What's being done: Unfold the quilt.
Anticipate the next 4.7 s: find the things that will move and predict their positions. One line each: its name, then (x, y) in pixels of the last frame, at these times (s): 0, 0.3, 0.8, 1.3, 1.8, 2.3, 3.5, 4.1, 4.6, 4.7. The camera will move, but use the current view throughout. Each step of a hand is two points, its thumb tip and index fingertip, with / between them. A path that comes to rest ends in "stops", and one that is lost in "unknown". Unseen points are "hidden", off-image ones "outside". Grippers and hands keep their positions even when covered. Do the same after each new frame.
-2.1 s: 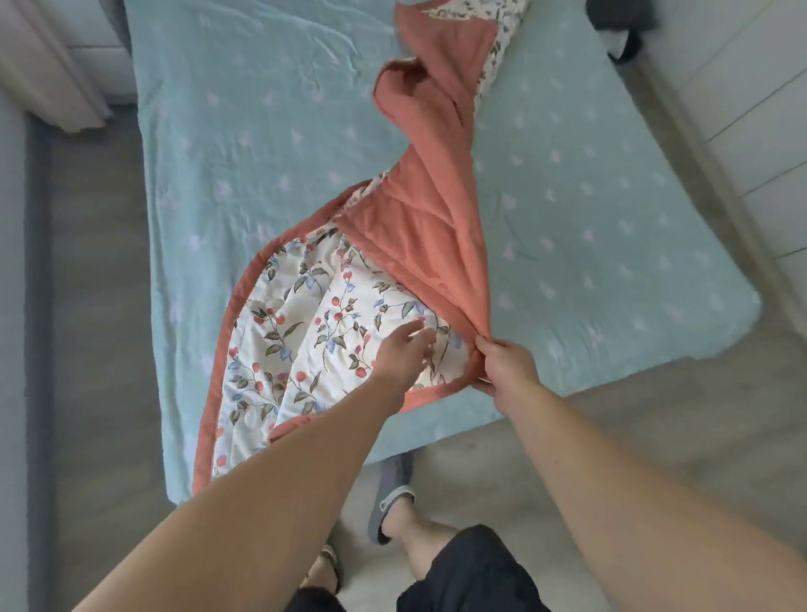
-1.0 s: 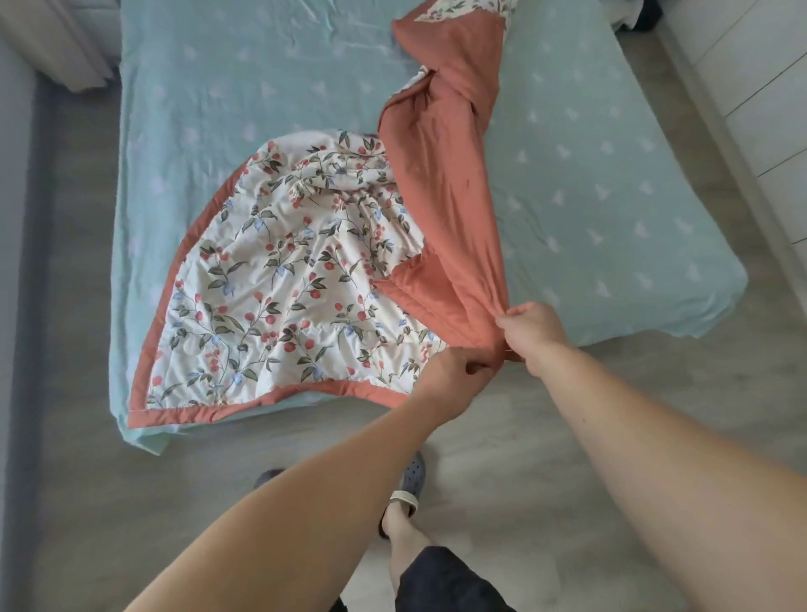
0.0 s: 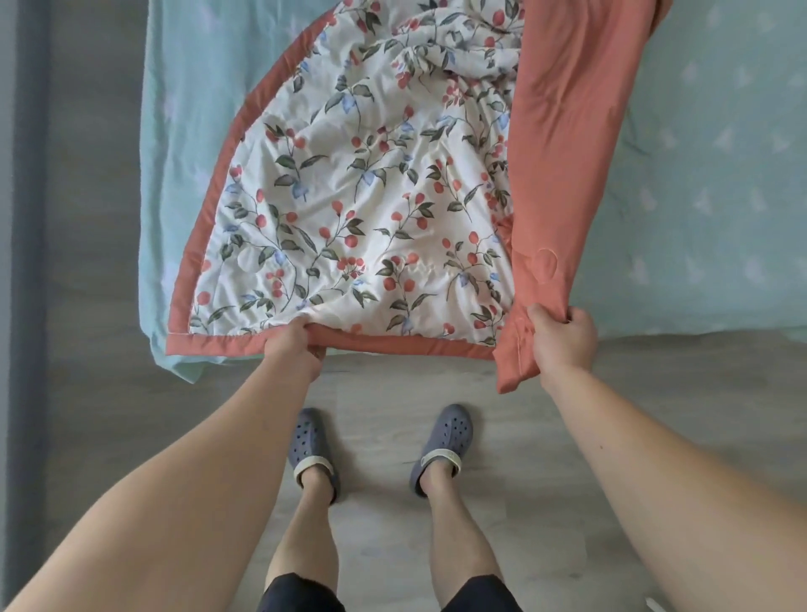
floral quilt with orange backing: (448, 126) (464, 85) outside outside outside outside outside outside outside outside
left hand: (315, 312)/(307, 322) (254, 232)/(233, 231) outside outside outside outside outside outside outside outside
right hand: (533, 303)/(546, 315) (570, 266)/(555, 275) (620, 177)/(612, 179) outside outside outside outside outside outside outside

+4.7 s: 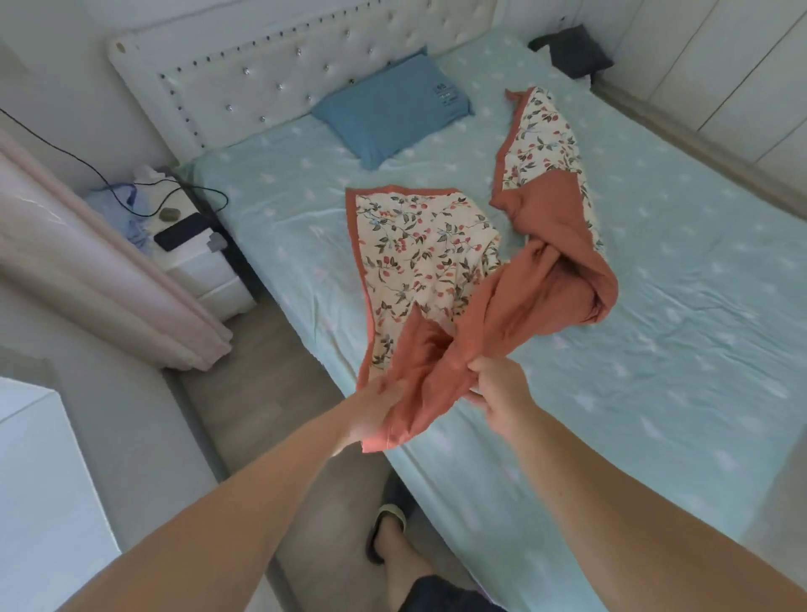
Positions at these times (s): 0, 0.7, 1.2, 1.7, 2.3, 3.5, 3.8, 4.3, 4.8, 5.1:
floral quilt with orange backing: (485, 280) (529, 408) (595, 444) (675, 599) (623, 577) (711, 560) (781, 556) (713, 444) (662, 433) (645, 407)
left hand: (397, 398)/(393, 385) outside outside outside outside outside outside outside (759, 557)/(769, 554) (761, 501)/(787, 504)
right hand: (472, 371)/(461, 363) (512, 488)/(514, 509) (559, 607)/(553, 604) outside outside outside outside (757, 553)/(746, 546) (788, 558)/(794, 562) (766, 469)/(769, 478)

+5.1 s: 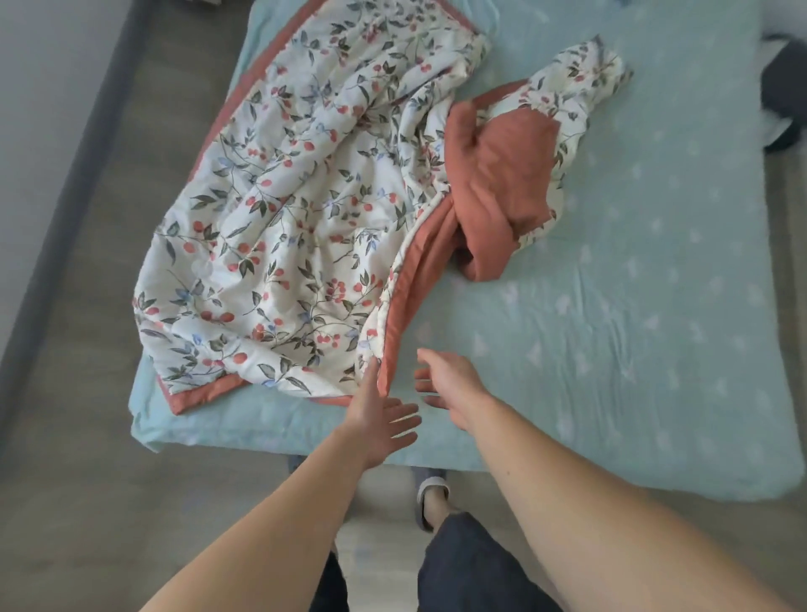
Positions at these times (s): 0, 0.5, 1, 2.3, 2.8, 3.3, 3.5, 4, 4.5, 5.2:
floral quilt with orange backing: (378, 196) (433, 185) (493, 206) (792, 361) outside outside outside outside outside outside
left hand: (381, 359)/(408, 400) (503, 245)/(483, 254) (541, 287)/(547, 293) outside outside outside outside outside outside outside
right hand: (419, 352)/(415, 363) (537, 275)/(533, 278) (566, 249)/(562, 254) outside/(798, 405) outside outside outside outside outside outside

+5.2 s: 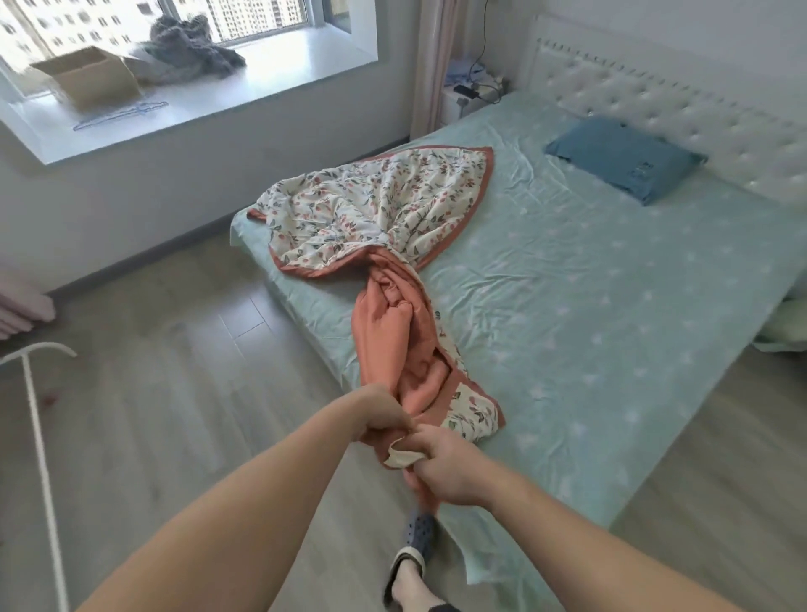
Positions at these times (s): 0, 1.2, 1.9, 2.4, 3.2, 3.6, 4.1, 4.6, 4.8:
floral quilt with orange backing: (385, 259) (424, 281) (424, 307) (469, 361) (682, 333) (762, 334) outside outside outside
left hand: (412, 433)/(404, 434) (428, 407)/(427, 411) (359, 468)/(375, 435) (366, 574)/(361, 542) (666, 602)/(645, 583) (772, 544)/(744, 525) outside outside outside
right hand: (418, 465)/(385, 473) (438, 458)/(414, 463) (427, 470)/(415, 476) (582, 468)/(559, 439) (795, 382)/(798, 357) outside outside outside outside

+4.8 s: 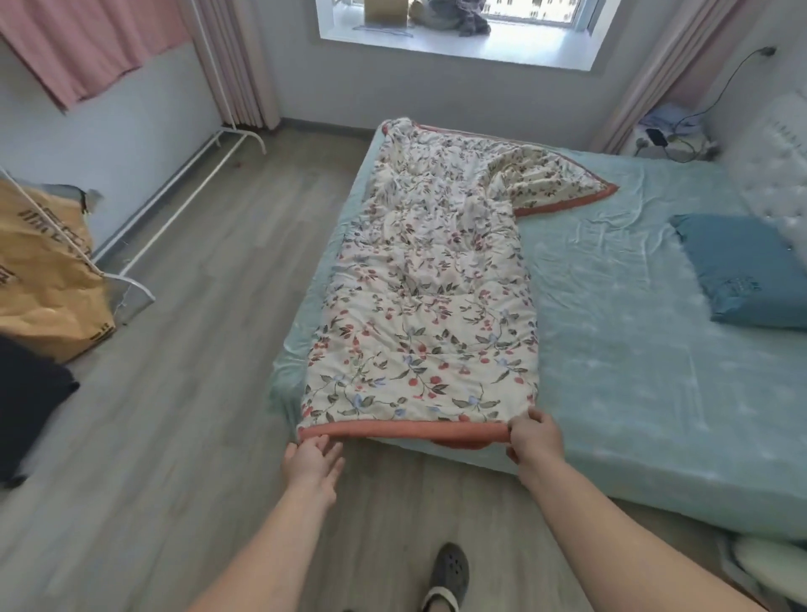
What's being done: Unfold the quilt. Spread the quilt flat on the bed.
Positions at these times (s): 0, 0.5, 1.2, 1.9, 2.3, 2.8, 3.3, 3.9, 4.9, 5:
floral quilt with orange backing: (435, 265) (458, 206) stops
left hand: (317, 443)/(312, 432) (296, 447)/(302, 439) (275, 335)/(291, 341) (214, 227)/(222, 231) (181, 169)/(186, 171) (224, 115)/(230, 118) (269, 72)/(273, 76) (310, 33)/(314, 39) (386, 8)/(386, 11) (392, 5)/(392, 6)
right hand: (512, 425)/(523, 409) (456, 422)/(451, 421) (345, 332)/(342, 334) (274, 235)/(272, 238) (234, 190)/(232, 191) (256, 130)/(253, 129) (295, 90)/(290, 87) (325, 52)/(324, 53) (392, 26)/(391, 24) (397, 24)/(395, 20)

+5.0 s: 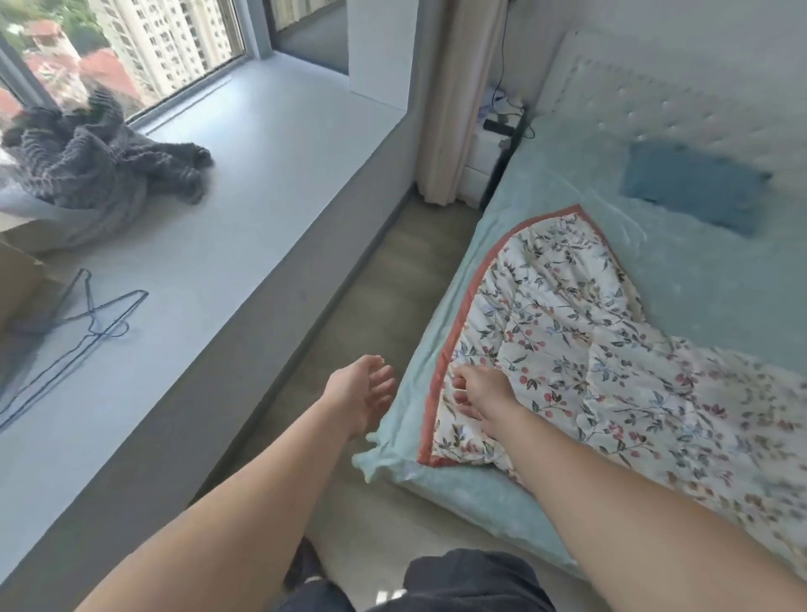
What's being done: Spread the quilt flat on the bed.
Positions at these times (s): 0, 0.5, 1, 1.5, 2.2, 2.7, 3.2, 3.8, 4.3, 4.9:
floral quilt with orange backing: (624, 379) (624, 379) (624, 379) (624, 379) (624, 379) (618, 382) (634, 301) (608, 199) (607, 222) (561, 256)
left hand: (383, 365)/(386, 367) (392, 248)/(396, 252) (422, 172)/(424, 176) (514, 132)/(514, 140) (601, 158)/(602, 158) (603, 228)/(604, 232) (600, 191)/(597, 192) (557, 145)/(549, 148) (553, 188)/(557, 190) (506, 228)/(508, 233)
right hand: (457, 379)/(456, 381) (442, 290)/(435, 291) (464, 215)/(460, 216) (525, 188)/(521, 188) (593, 186)/(588, 190) (602, 233)/(589, 238) (595, 222)/(591, 223) (563, 182)/(557, 178) (554, 204)/(551, 207) (495, 250)/(500, 255)

